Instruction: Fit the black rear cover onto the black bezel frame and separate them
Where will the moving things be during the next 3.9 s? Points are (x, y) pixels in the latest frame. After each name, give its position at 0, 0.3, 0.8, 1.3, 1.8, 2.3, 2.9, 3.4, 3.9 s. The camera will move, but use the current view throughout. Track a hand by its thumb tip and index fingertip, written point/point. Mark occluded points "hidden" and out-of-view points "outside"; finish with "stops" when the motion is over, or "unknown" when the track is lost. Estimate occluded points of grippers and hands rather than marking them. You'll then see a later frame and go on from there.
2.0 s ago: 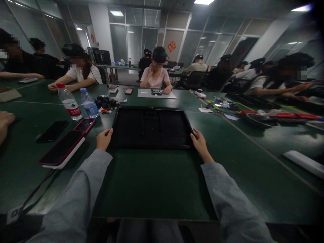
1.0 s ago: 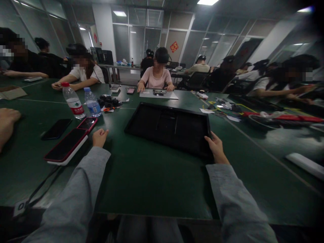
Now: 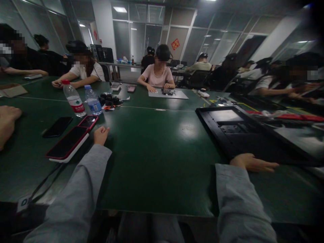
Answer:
black rectangular bezel frame: hidden hidden (203, 100) (168, 115) (156, 121) (155, 125) stops
black plastic rear cover: (218, 130) (241, 132) stops
left hand: (109, 129)/(102, 134) (109, 129)/(102, 134) (109, 127)/(105, 132) (120, 127)/(120, 127) (116, 129)/(117, 128) (118, 130)/(117, 131) stops

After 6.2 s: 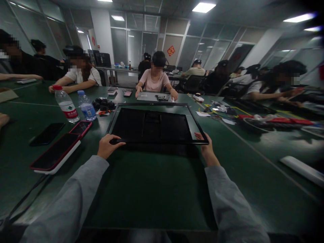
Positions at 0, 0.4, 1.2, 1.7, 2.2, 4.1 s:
black rectangular bezel frame: (155, 122) (154, 129) (153, 129) (152, 130) (151, 130) (163, 131)
black plastic rear cover: (152, 127) (152, 127) (152, 127) (151, 131) (151, 130) (162, 132)
left hand: (124, 143)/(119, 140) (126, 147)/(122, 143) (126, 149)/(122, 145) (115, 136)/(112, 132) (114, 136)/(112, 133) (105, 134)/(101, 136)
right hand: (200, 131)/(197, 129) (192, 137)/(193, 131) (191, 140)/(191, 132) (189, 141)/(191, 134) (190, 138)/(192, 133) (196, 139)/(199, 133)

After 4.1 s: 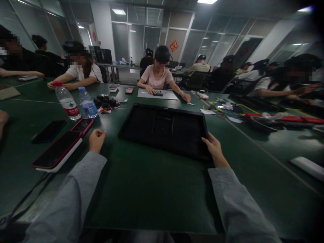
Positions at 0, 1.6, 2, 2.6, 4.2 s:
black rectangular bezel frame: (166, 129) hidden (183, 110) (151, 130) (152, 133)
black plastic rear cover: (166, 130) (236, 132) stops
left hand: (106, 132)/(102, 134) (105, 131)/(98, 137) (107, 129)/(103, 127) (113, 133)/(113, 133) (129, 145)/(127, 138)

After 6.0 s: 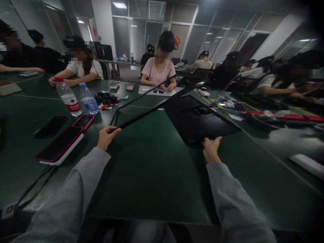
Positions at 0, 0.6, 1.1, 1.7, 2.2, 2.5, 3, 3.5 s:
black rectangular bezel frame: (154, 101) (154, 117) (153, 125) stops
black plastic rear cover: (198, 117) (151, 124) stops
left hand: (120, 129)/(117, 129) (125, 136)/(120, 133) (125, 145)/(120, 142) (114, 131)/(110, 127) (113, 133)/(110, 131) (113, 132)/(111, 131) (114, 131)/(111, 131) (112, 128)/(111, 130)
right hand: (200, 135)/(216, 131) (212, 125)/(203, 126) (194, 133)/(195, 125) (193, 135)/(194, 129) stops

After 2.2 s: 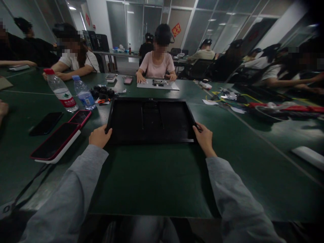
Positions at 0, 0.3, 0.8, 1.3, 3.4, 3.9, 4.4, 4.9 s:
black rectangular bezel frame: (150, 121) (151, 120) (151, 120) (151, 120) hidden hidden hidden (157, 106)
black plastic rear cover: (150, 122) (151, 121) (151, 121) (151, 121) hidden (244, 124) stops
left hand: (111, 129)/(109, 126) (111, 128)/(109, 127) (112, 127)/(109, 127) (110, 124)/(109, 126) (103, 123)/(103, 134) (103, 123)/(103, 134) (103, 121)/(104, 122) (111, 123)/(110, 119)

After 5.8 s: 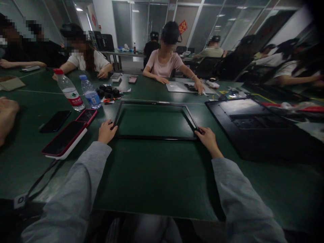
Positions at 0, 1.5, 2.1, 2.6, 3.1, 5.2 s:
black rectangular bezel frame: (155, 119) (156, 122) (158, 110) (159, 111) (156, 122) (160, 106)
left hand: (117, 126)/(117, 124) (117, 126)/(116, 124) (114, 120)/(112, 113) (116, 121)/(114, 115) (118, 126)/(119, 125) (128, 128)/(124, 126)
right hand: (195, 131)/(197, 128) (196, 131)/(196, 128) (201, 126)/(203, 121) (204, 126)/(203, 123) (198, 130)/(198, 129) unknown

